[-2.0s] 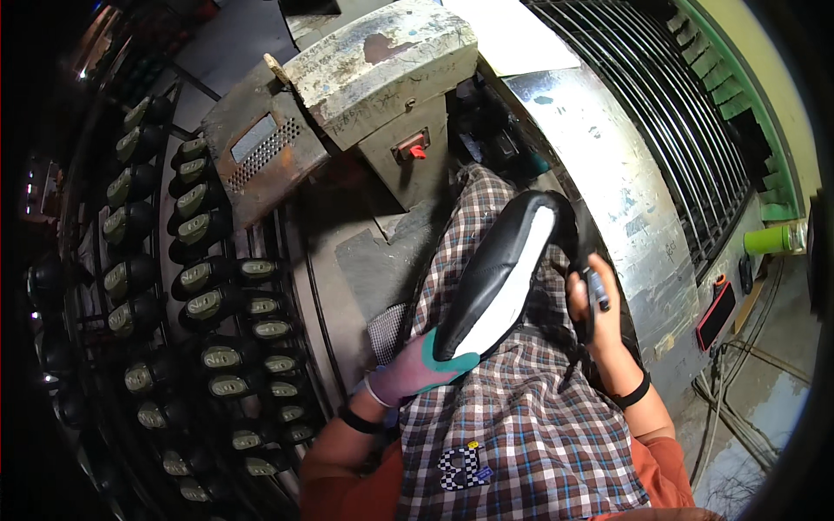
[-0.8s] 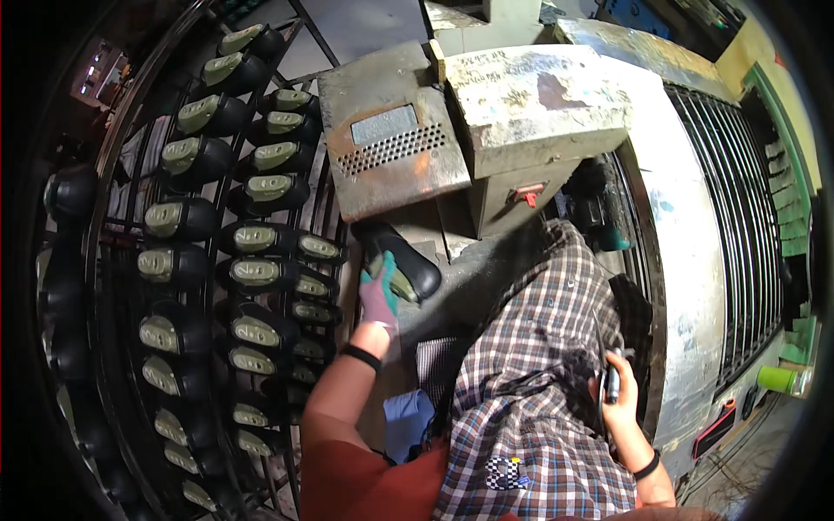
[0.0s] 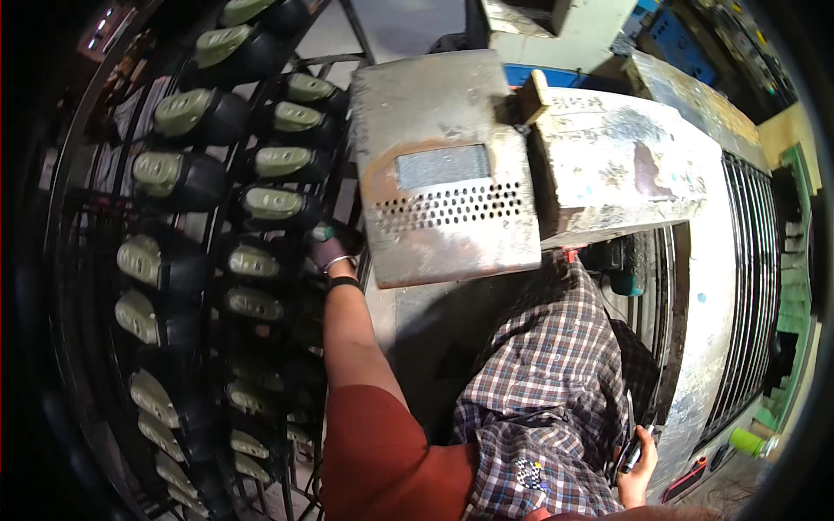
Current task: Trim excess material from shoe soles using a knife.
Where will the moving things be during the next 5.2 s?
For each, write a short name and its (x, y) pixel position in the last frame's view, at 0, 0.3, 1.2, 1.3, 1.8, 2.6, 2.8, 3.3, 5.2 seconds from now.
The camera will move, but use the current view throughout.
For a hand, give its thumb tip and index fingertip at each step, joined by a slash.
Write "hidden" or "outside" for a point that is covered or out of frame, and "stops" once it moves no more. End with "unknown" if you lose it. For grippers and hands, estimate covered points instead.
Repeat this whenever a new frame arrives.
metal scissors and silver marker: (629, 449) (633, 444) (622, 445) (620, 446) (665, 439) (635, 492) (640, 510) (619, 513) (631, 512)
black shoe on green last: hidden hidden hidden hidden hidden (782, 364) (782, 364) (782, 364) (732, 415)
black shoe on green last: hidden hidden (346, 259) (341, 249) (360, 239) stops
left hand: (328, 225)/(320, 224) (352, 281)/(330, 281) (363, 242)/(350, 262) (355, 235)/(346, 244) (460, 308)/(457, 304) (681, 371)/(690, 358) (697, 397)/(710, 386) (745, 369)/(757, 348) (732, 409)/(720, 405)
right hand: (621, 455)/(641, 433) (625, 450)/(645, 425) (618, 460)/(632, 439) (617, 460)/(630, 440) (655, 451)/(675, 435) (620, 499)/(640, 498) (626, 513)/(643, 516) (613, 512)/(622, 514) (623, 512)/(635, 517)

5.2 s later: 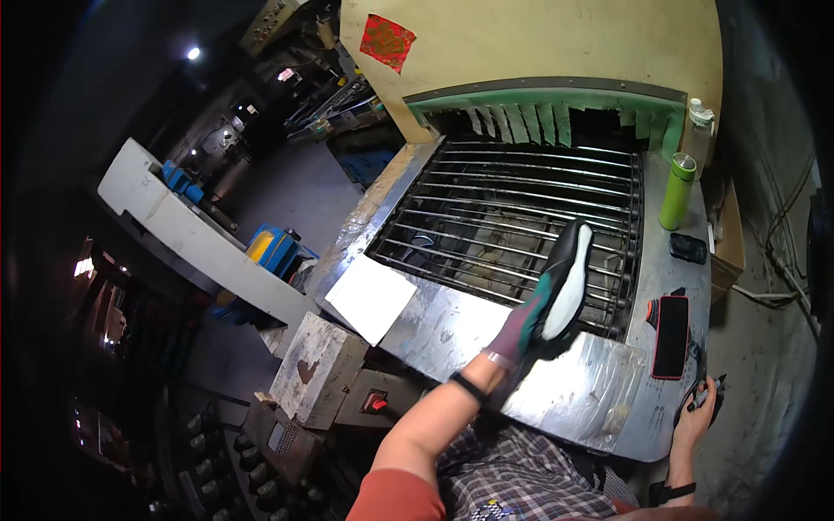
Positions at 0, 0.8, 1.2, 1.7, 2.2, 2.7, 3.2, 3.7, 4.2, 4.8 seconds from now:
metal scissors and silver marker: (698, 388) (467, 492) (463, 488) (484, 481) (478, 485) (485, 474) (477, 477) (472, 489) stops
black shoe on green last: (563, 287) (435, 478) (438, 474) (432, 475) (433, 476) (432, 477) (432, 476) (439, 473) (428, 479) (423, 480)
left hand: (549, 292)/(561, 296) (416, 487)/(445, 473) (420, 487)/(446, 475) (413, 486)/(443, 472) (414, 487)/(447, 474) (413, 486)/(444, 473) (412, 486)/(443, 474) (426, 490)/(442, 473) (445, 505)/(413, 484) (418, 498)/(434, 477)
right hand: (693, 401)/(710, 381) (471, 504)/(464, 484) (462, 498)/(460, 480) (520, 488)/(481, 476) (506, 492)/(475, 480) (524, 477)/(481, 471) (517, 478)/(476, 473) (509, 489)/(469, 484) (497, 496)/(463, 486) (503, 492)/(472, 488)

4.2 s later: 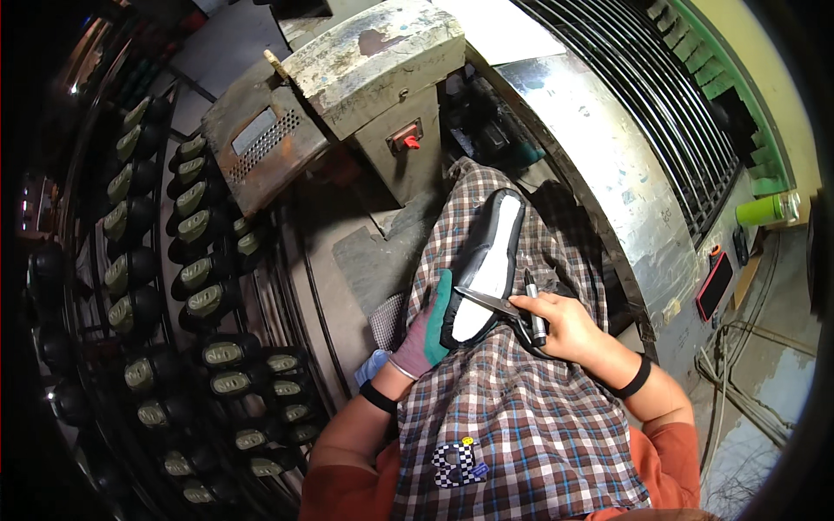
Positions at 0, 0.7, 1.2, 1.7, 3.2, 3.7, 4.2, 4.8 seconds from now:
metal scissors and silver marker: (512, 311) (528, 311) (510, 309) (562, 271) (514, 287) (551, 278) (571, 289) (643, 268)
black shoe on green last: (486, 268) (485, 269) (478, 263) (480, 265) (456, 268) (325, 286) (272, 301) hidden
left hand: (471, 318)/(454, 268) (459, 294)/(480, 270) (472, 307)/(470, 265) (454, 298)/(454, 266) (466, 294)/(470, 275) (318, 288)/(319, 279) (274, 278)/(271, 267) (366, 219)/(367, 209)
right hand: (539, 332)/(515, 300) (570, 329)/(540, 307) (541, 332)/(517, 301) (548, 286)/(558, 254) (499, 305)/(501, 268) (532, 287)/(539, 258) (560, 298)/(566, 266) (637, 290)/(653, 263)

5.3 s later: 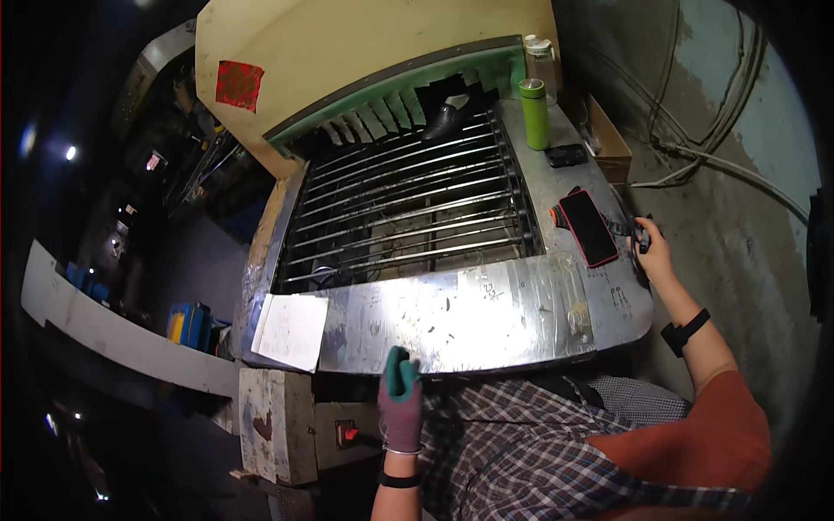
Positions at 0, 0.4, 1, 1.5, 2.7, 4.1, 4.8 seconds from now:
metal scissors and silver marker: (636, 232) (627, 225) (638, 238) (649, 240) (540, 355) (479, 440) (474, 447)
black shoe on green last: (447, 119) (447, 119) (447, 120) (458, 134) (431, 460) (432, 463) (430, 471)
left hand: (410, 369)/(396, 353) (440, 280)/(426, 262) (444, 148)/(416, 131) (472, 166)/(444, 157) (455, 482)/(470, 466) (469, 496)/(476, 475) (464, 499)/(472, 471)
right hand: (632, 242)/(636, 220) (619, 225)/(629, 209) (630, 243)/(641, 226) (644, 241)/(650, 226) (554, 370)/(537, 343) (516, 426)/(473, 439) (503, 439)/(469, 444)

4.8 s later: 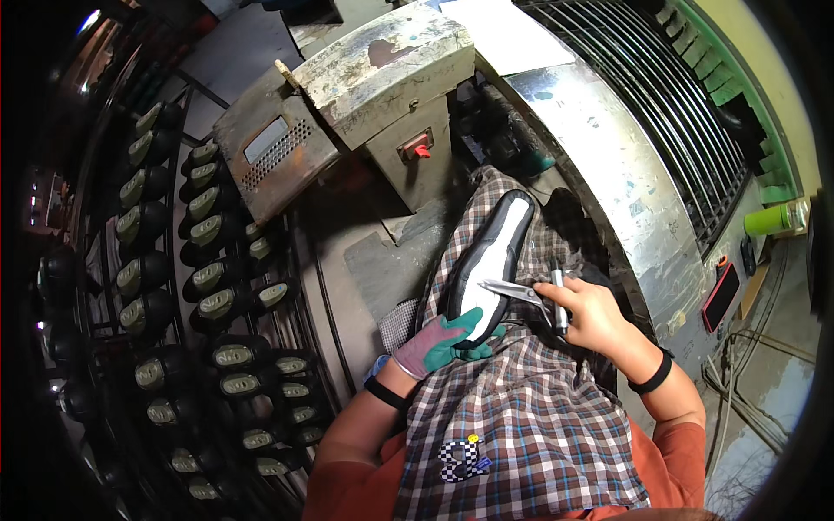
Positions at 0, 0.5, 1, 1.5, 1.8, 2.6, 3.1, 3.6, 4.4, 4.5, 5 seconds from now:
metal scissors and silver marker: (537, 296) (519, 309) (613, 268) (505, 286) (506, 266) (585, 290) (586, 281) (664, 309) (659, 313) (660, 308) (662, 304)
black shoe on green last: (489, 270) (483, 261) (536, 280) (472, 305) (405, 307) (275, 321) (275, 321) (275, 321) hidden hidden hidden
left hand: (467, 327)/(484, 308) (467, 327)/(486, 308) (473, 330)/(482, 285) (461, 298)/(471, 287) (383, 298)/(403, 292) (337, 327)/(338, 328) (380, 319)/(381, 321) (462, 178)/(455, 152) (625, 152)/(621, 127) (624, 149)/(619, 124) (619, 146)/(614, 124)
right hand: (561, 319)/(543, 289) (547, 330)/(523, 299) (599, 261)/(586, 244) (492, 305)/(491, 266) (493, 284)/(495, 249) (571, 299)/(579, 270) (592, 297)/(599, 267) (661, 321)/(680, 298) (648, 331)/(669, 314) (648, 328)/(670, 312) (651, 322)/(671, 307)

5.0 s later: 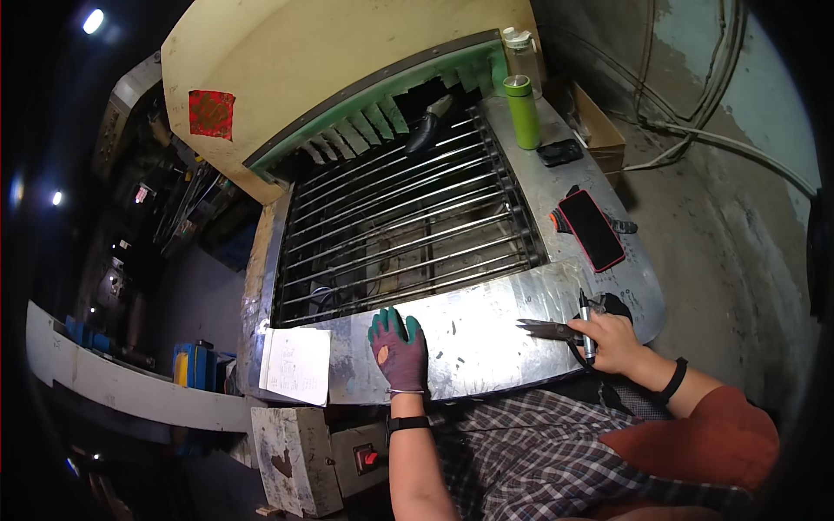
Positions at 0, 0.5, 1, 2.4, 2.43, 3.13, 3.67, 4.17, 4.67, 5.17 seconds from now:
metal scissors and silver marker: (568, 333) (565, 332) (576, 328) (591, 236) (595, 235) (608, 305) (618, 315) (671, 351) (661, 305) (615, 302)
black shoe on green last: (429, 126) (429, 126) (429, 126) (429, 126) (429, 126) (429, 126) (429, 126) (439, 130) (440, 149) (411, 336)
left hand: (411, 321)/(392, 313) (408, 324)/(391, 318) (413, 319)/(395, 310) (407, 327)/(392, 319) (408, 327)/(393, 318) (408, 327)/(393, 316) (411, 301)/(389, 287) (432, 173)/(400, 158) (465, 185)/(433, 175) (413, 365)/(443, 360)
right hand: (580, 349)/(574, 324) (578, 351)/(569, 325) (589, 341)/(578, 317) (606, 263)/(602, 228) (606, 260)/(602, 227) (626, 320)/(614, 291) (628, 334)/(621, 308) (689, 377)/(693, 364) (649, 341)/(638, 327) (622, 317)/(616, 290)

